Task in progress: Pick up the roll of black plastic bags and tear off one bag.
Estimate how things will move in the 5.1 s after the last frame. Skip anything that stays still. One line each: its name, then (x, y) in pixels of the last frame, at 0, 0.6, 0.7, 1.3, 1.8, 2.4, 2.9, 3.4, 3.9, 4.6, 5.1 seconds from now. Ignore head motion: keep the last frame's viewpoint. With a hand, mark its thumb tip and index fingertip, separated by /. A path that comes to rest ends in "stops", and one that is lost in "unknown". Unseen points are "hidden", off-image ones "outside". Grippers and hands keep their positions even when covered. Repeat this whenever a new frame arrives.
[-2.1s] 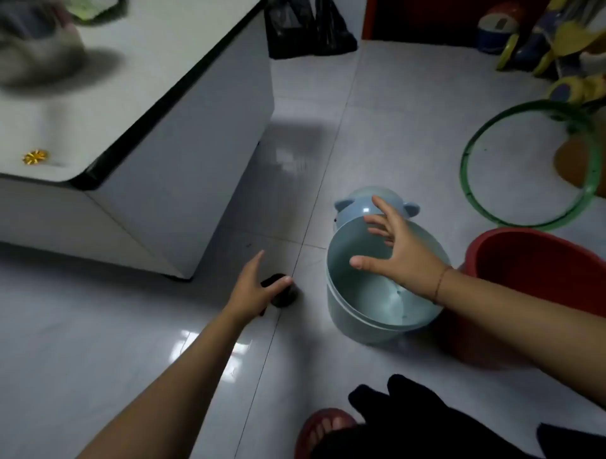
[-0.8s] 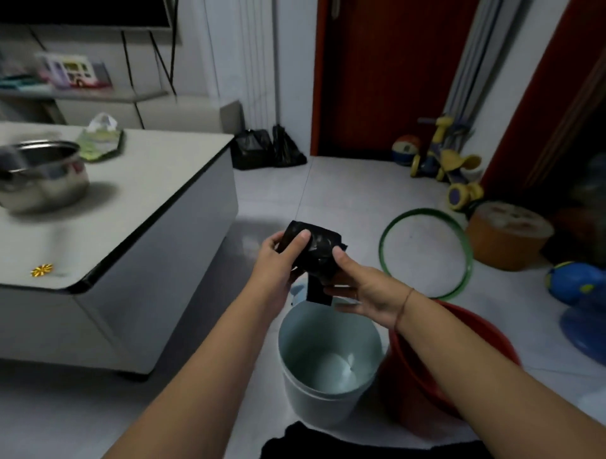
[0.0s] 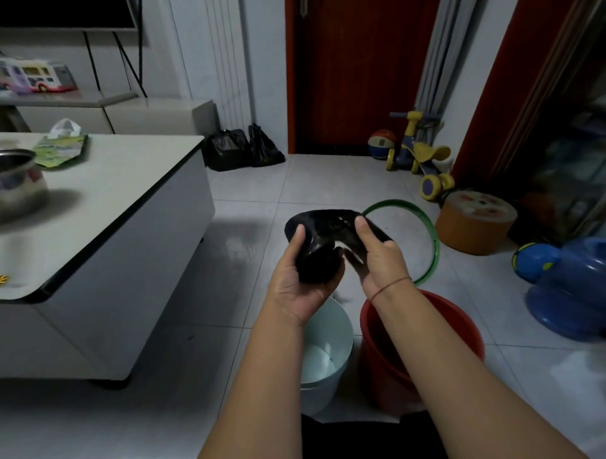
roll of black plastic bags: (315, 254) (297, 260) (298, 263) (292, 263) (303, 265) (305, 268) (314, 273) (310, 277) (312, 275) (307, 278) (304, 280)
black plastic bag: hidden (359, 233) (372, 241) (367, 283) (349, 303) (351, 325) (362, 350) (358, 350) (360, 345) (358, 348) (363, 356)
left hand: (310, 228)/(329, 234) (281, 228)/(306, 233) (289, 230)/(309, 237) (273, 230)/(299, 232) (295, 230)/(315, 237) (313, 236)/(322, 237) (319, 237)/(338, 247) (318, 243)/(333, 255) (322, 241)/(339, 247) (320, 245)/(331, 252) (321, 254)/(328, 254)
right hand: (351, 218)/(346, 224) (358, 218)/(355, 226) (346, 214)/(330, 228) (364, 224)/(365, 231) (319, 237)/(321, 239) (315, 226)/(309, 240) (330, 226)/(327, 253) (330, 231)/(320, 245) (322, 230)/(317, 251) (322, 233)/(325, 255) (321, 241)/(320, 250)

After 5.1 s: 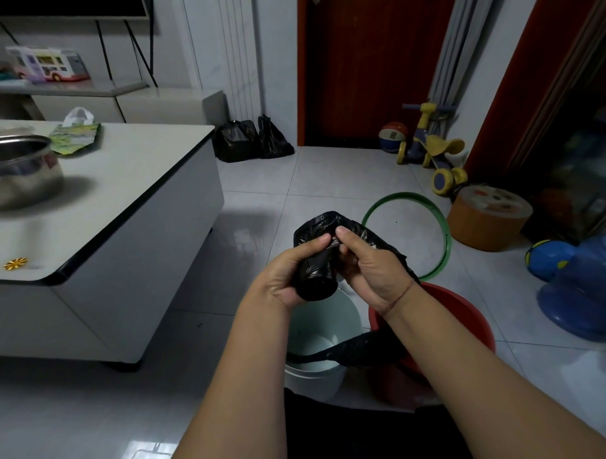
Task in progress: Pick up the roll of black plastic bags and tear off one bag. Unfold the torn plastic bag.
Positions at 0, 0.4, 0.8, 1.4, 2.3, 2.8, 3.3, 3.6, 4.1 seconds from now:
roll of black plastic bags: (316, 269) (318, 268) (323, 268) (323, 265) (304, 255) (280, 247) (312, 248) (323, 250) (330, 252)
black plastic bag: (374, 345) (370, 346) (372, 344) (358, 305) (378, 277) (380, 266) (520, 165) (489, 226) (408, 312)
left hand: (333, 243)/(341, 243) (333, 242)/(342, 243) (340, 242)/(349, 245) (331, 225)/(349, 237) (310, 226)/(321, 234) (276, 217)/(283, 223) (312, 218)/(322, 227) (326, 220)/(332, 228) (336, 224)/(340, 231)
right hand: (333, 230)/(332, 240) (333, 223)/(328, 240) (343, 221)/(342, 247) (369, 201)/(337, 216) (357, 211)/(345, 233) (354, 210)/(352, 228) (484, 108)/(469, 131) (441, 192)/(441, 221) (402, 332)/(393, 324)

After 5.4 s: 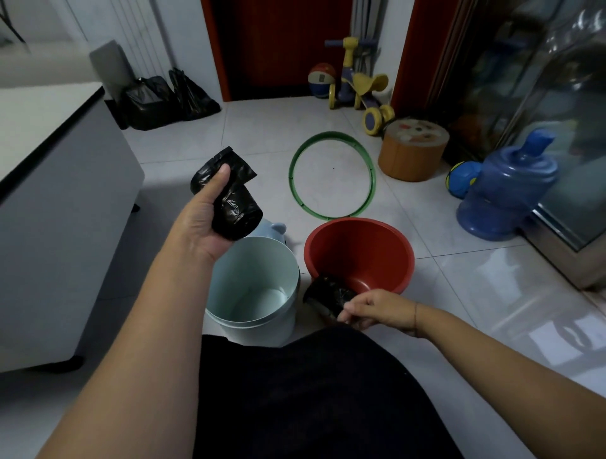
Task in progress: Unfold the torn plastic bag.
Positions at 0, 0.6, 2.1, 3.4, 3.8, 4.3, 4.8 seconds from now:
roll of black plastic bags: (231, 203) (258, 204) (258, 197) (253, 201) (256, 200) (254, 198) (242, 202)
black plastic bag: hidden hidden (306, 173) (339, 194) (318, 258) (311, 265) (308, 264)
left hand: (233, 169)/(238, 178) (249, 158)/(277, 178) (248, 161)/(277, 168) (249, 163)/(268, 169) (240, 158)/(272, 168) (234, 154)/(274, 165) (236, 160)/(254, 166)
right hand: (340, 304)/(338, 319) (260, 160)/(255, 178) (263, 172)/(271, 169) (292, 139)/(270, 166) (287, 159)/(284, 177) (284, 152)/(274, 170) (308, 134)/(288, 160)

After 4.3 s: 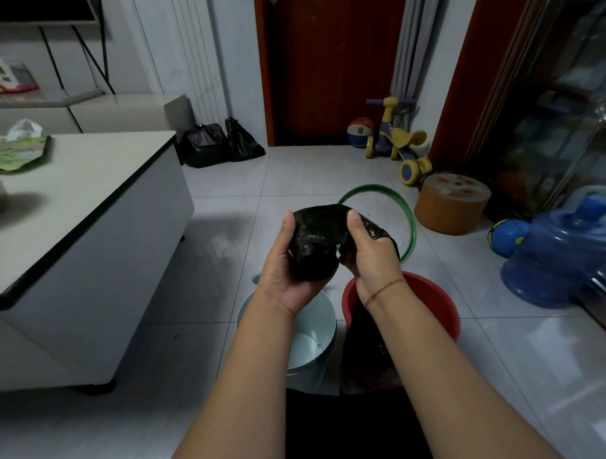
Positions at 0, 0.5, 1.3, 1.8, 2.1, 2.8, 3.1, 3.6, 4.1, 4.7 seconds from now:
roll of black plastic bags: (313, 252) (302, 254) (305, 255) (290, 247) (274, 245) (201, 362) (221, 389) (229, 393) stops
black plastic bag: (362, 322) (359, 321) (349, 312) (345, 305) (345, 305) (287, 288) (284, 290) (280, 292) (274, 294) (317, 284)
left hand: (300, 211)/(332, 221) (301, 216)/(314, 221) (319, 219)/(322, 221) (296, 214)/(320, 205) (260, 211)/(285, 218) (196, 352)/(194, 347) (220, 377)/(212, 375) (217, 358)/(200, 363) (238, 253)/(294, 283) (305, 231)/(308, 237)
right hand: (343, 211)/(332, 226) (368, 197)/(345, 218) (366, 211)/(361, 242) (368, 212)/(362, 236) (349, 209)/(339, 235) (260, 290)/(257, 299) (265, 296)/(262, 306) (267, 289)/(265, 297) (261, 289)/(251, 297) (313, 358)/(320, 362)

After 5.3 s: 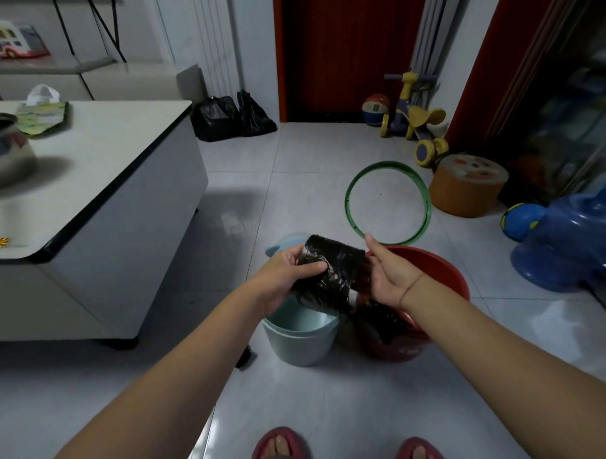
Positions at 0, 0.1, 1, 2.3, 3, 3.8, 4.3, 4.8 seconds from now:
black plastic bag: (331, 274) (333, 290) (329, 310) (347, 287) (337, 295) (338, 277) (317, 272) (346, 287)
left hand: (327, 269)/(329, 253) (329, 287)/(333, 272) (331, 266)/(335, 258) (343, 221)/(346, 239) (340, 226)/(350, 235) (353, 226)/(350, 225) (321, 218)/(328, 224) (348, 243)/(353, 249)
right hand: (361, 233)/(337, 256) (352, 246)/(338, 257) (347, 258)/(339, 253) (340, 228)/(349, 222) (342, 231)/(340, 237) (349, 223)/(342, 232) (382, 203)/(376, 216) (328, 235)/(355, 210)

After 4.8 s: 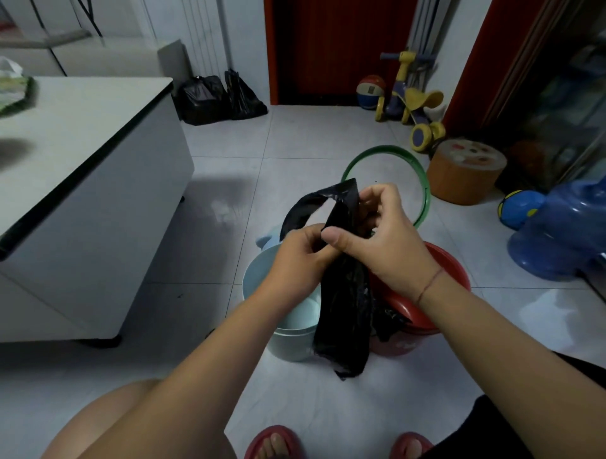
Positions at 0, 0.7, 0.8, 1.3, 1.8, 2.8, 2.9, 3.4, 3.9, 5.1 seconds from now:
black plastic bag: (344, 289) (340, 275) (343, 277) (344, 266) (340, 279) (363, 261) (379, 254) (356, 275) (348, 291) (395, 295)
left hand: (346, 238)/(352, 244) (344, 230)/(331, 216) (345, 226)/(340, 216) (307, 203)/(318, 208) (310, 201)/(308, 231) (276, 188)/(281, 191) (255, 180)/(270, 190) (357, 232)/(330, 227) (351, 245)/(338, 227) (336, 307)/(348, 300)
right hand: (324, 230)/(354, 200) (351, 213)/(355, 237) (348, 219)/(346, 239) (384, 196)/(374, 210) (371, 207)/(368, 215) (378, 190)/(369, 192) (400, 178)/(386, 178) (372, 191)/(358, 200) (400, 188)/(359, 197) (434, 151)/(447, 192)

